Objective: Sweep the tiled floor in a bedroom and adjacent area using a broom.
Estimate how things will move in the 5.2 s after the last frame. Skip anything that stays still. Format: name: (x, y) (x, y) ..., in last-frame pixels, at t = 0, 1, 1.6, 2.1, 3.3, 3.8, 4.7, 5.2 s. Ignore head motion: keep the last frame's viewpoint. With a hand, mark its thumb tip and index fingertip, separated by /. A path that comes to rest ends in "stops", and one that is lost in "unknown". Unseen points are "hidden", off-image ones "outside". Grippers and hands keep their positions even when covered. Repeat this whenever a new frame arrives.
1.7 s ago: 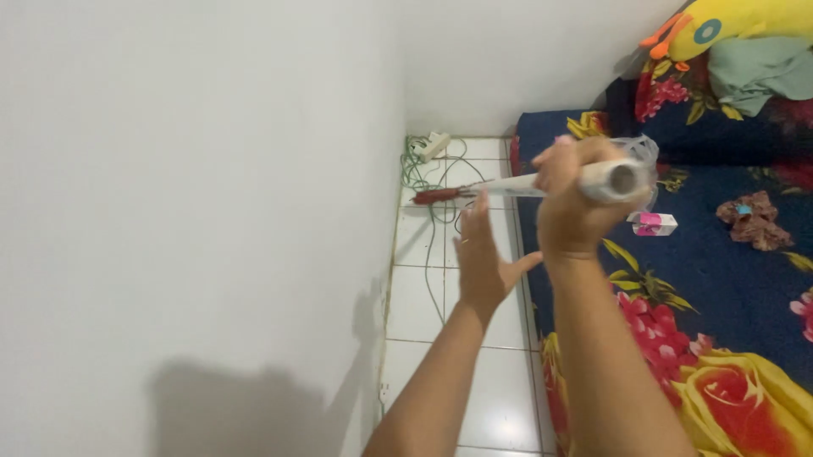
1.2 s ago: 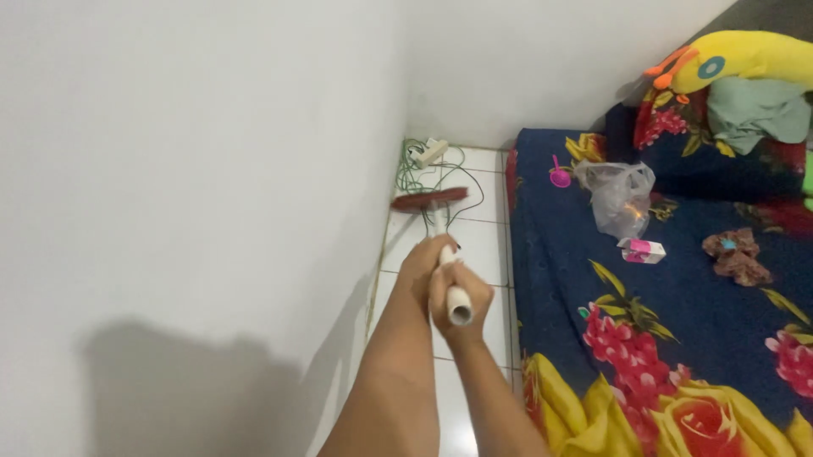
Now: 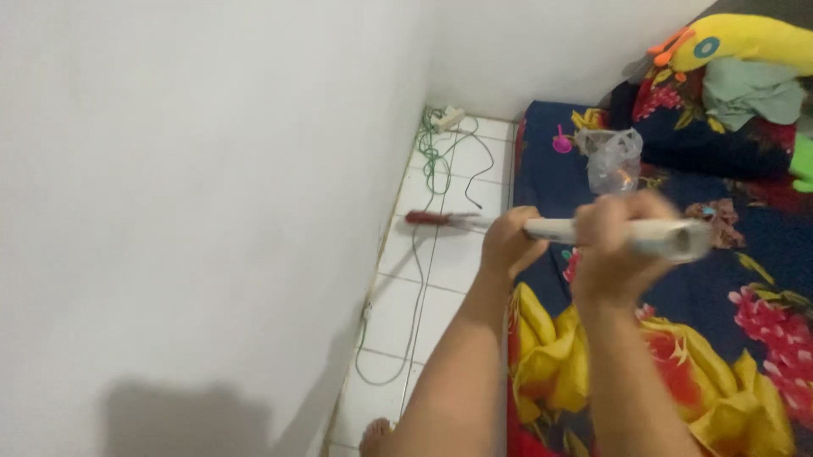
red broom with white handle: (540, 228) outside outside outside outside outside outside outside
left hand: (545, 235)/(533, 236) outside outside outside outside outside outside outside
right hand: (616, 205)/(620, 242) outside outside outside outside outside outside outside

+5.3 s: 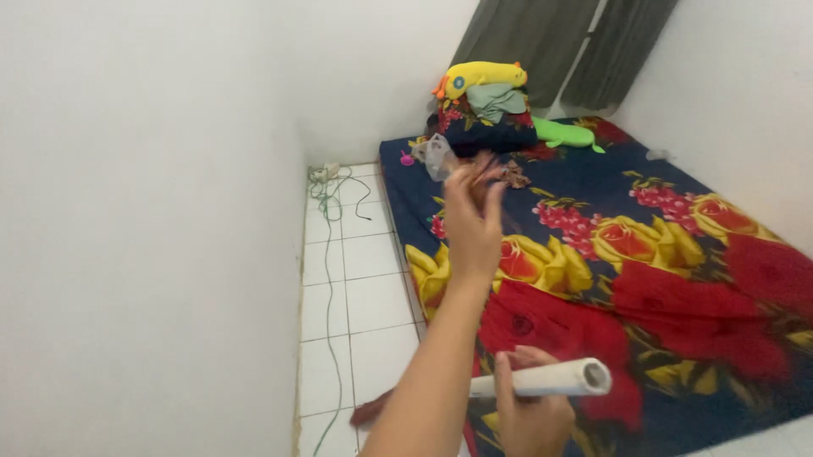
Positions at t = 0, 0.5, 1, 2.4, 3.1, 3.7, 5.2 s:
red broom with white handle: (485, 386) (472, 356) (435, 257) (447, 90) (433, 117) (408, 171) (349, 204)
left hand: (499, 204)/(476, 177) (472, 407)/(474, 353) (451, 266)/(442, 265) (502, 85)/(490, 91) (480, 75)/(474, 86) (425, 182)/(418, 185) (367, 216)/(363, 218)
right hand: (501, 351)/(521, 345) (482, 308)/(487, 329) (450, 210)/(469, 230) (505, 39)/(506, 51) (508, 13)/(510, 24) (413, 141)/(419, 151) (347, 253)/(349, 247)

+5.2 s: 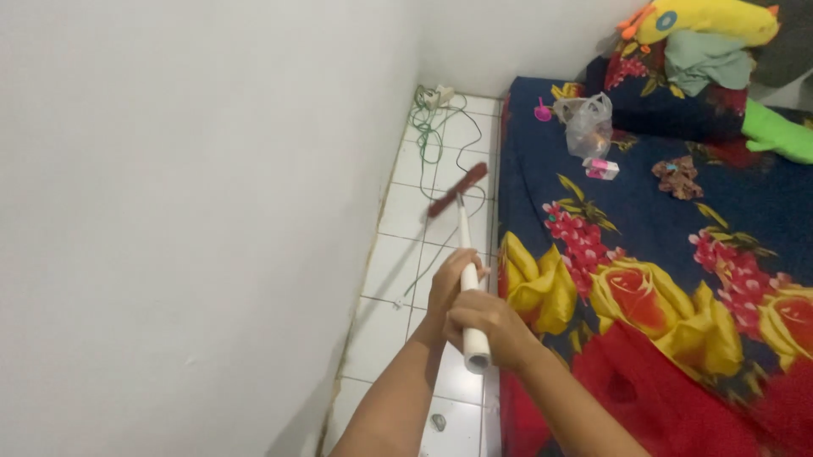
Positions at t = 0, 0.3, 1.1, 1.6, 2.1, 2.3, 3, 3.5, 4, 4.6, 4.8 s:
red broom with white handle: (467, 260) (487, 277) outside outside (543, 392) (524, 351) (461, 379) (420, 371) (475, 324) (596, 418) outside
small shiny clear cap: (438, 421) (438, 421) (438, 421) (438, 421) (438, 421) (438, 421) (438, 421) (477, 367) (524, 301) (690, 145) outside
left hand: (484, 274)/(477, 272) (525, 297)/(510, 299) outside outside (541, 376)/(524, 351) (527, 352)/(505, 321) (483, 325)/(469, 316) (477, 333)/(471, 323) (492, 339)/(485, 329) (794, 231)/(767, 197) outside/(791, 242)
right hand: (450, 346)/(455, 343) (512, 346)/(520, 367) outside outside (540, 365)/(612, 345) (520, 304)/(584, 291) (441, 391)/(453, 378) (426, 413)/(434, 403) (510, 351)/(527, 338) outside outside

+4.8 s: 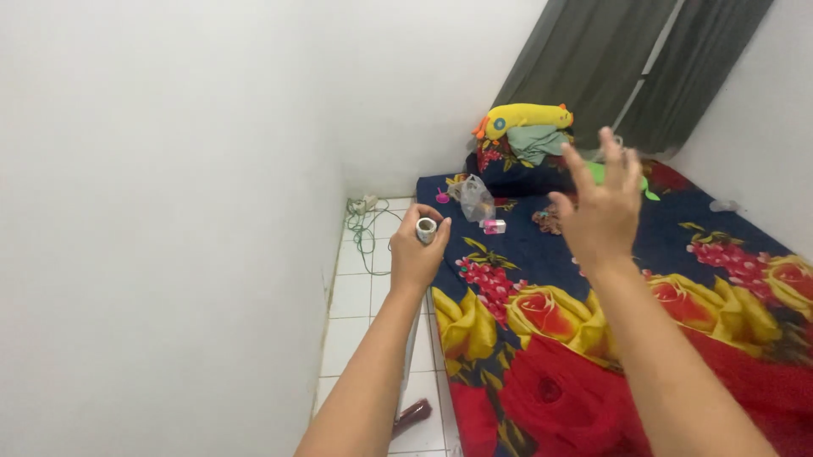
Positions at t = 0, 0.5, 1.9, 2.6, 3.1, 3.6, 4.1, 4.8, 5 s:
red broom with white handle: (412, 336) (449, 340) outside outside outside outside outside outside outside
small shiny clear cap: (616, 141) (605, 225) stops
left hand: (448, 218)/(437, 220) (467, 349)/(458, 331) (530, 447)/(516, 455) outside outside outside outside outside outside
right hand: (545, 192)/(551, 154) (438, 281)/(449, 300) outside outside outside outside outside outside outside

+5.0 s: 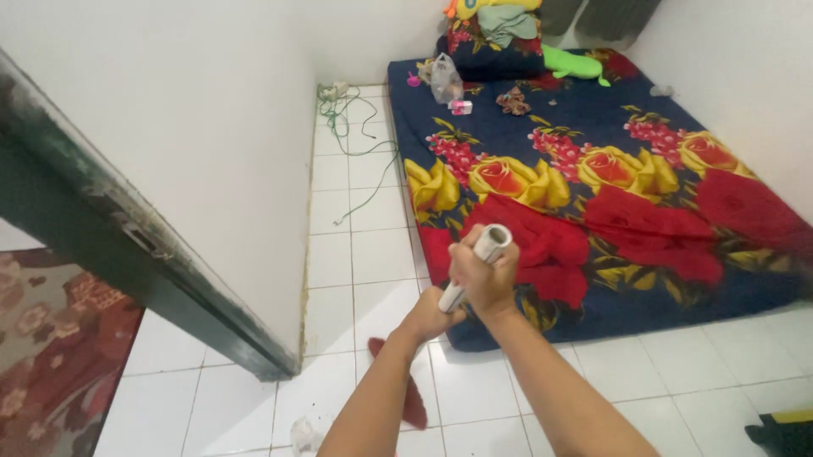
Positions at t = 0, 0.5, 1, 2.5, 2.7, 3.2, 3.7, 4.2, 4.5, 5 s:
red broom with white handle: (451, 298) (440, 288) (470, 295) (280, 274) (279, 288) (230, 330) (223, 445) (251, 382) (221, 391) (280, 432)
left hand: (461, 314)/(458, 313) (470, 292)/(470, 286) (485, 301)/(486, 290) (343, 286)/(335, 285) (316, 313)/(316, 297) (289, 362)/(296, 356) outside/(274, 455) (292, 412)/(306, 405) (251, 427)/(270, 419) outside
right hand: (452, 245)/(467, 257) (420, 265)/(438, 282) (506, 240)/(522, 257) (237, 217)/(238, 235) (255, 278)/(242, 303) (169, 278)/(138, 316) (165, 450)/outside (182, 382)/(171, 395) (157, 382)/(144, 400) (193, 412)/(166, 427)

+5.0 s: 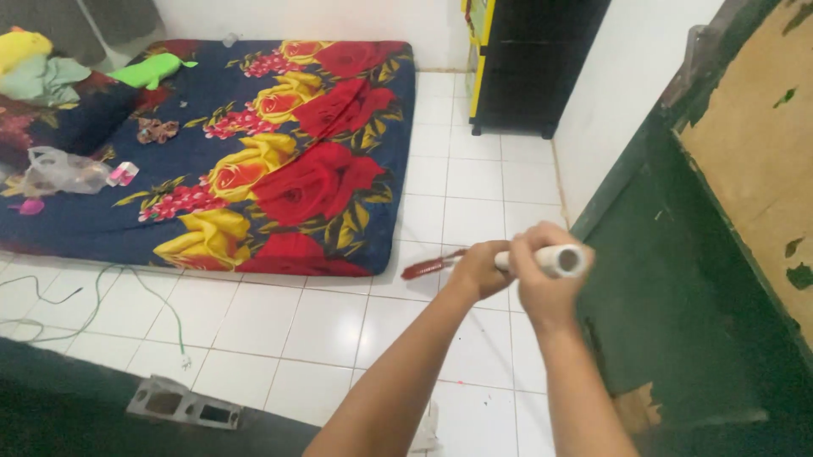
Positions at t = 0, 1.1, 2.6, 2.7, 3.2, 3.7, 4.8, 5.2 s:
red broom with white handle: (502, 261) (497, 312) (564, 385) (582, 389) (469, 417) (558, 426) outside outside
left hand: (517, 272)/(513, 264) (521, 313)/(511, 311) (562, 355)/(552, 358) (580, 354)/(565, 365) (471, 388)/(460, 388) (552, 378)/(534, 390) outside outside
right hand: (514, 245)/(520, 266) (514, 284)/(528, 305) (601, 377)/(618, 400) (606, 369)/(633, 394) (497, 431)/(516, 451) (643, 424)/outside outside outside

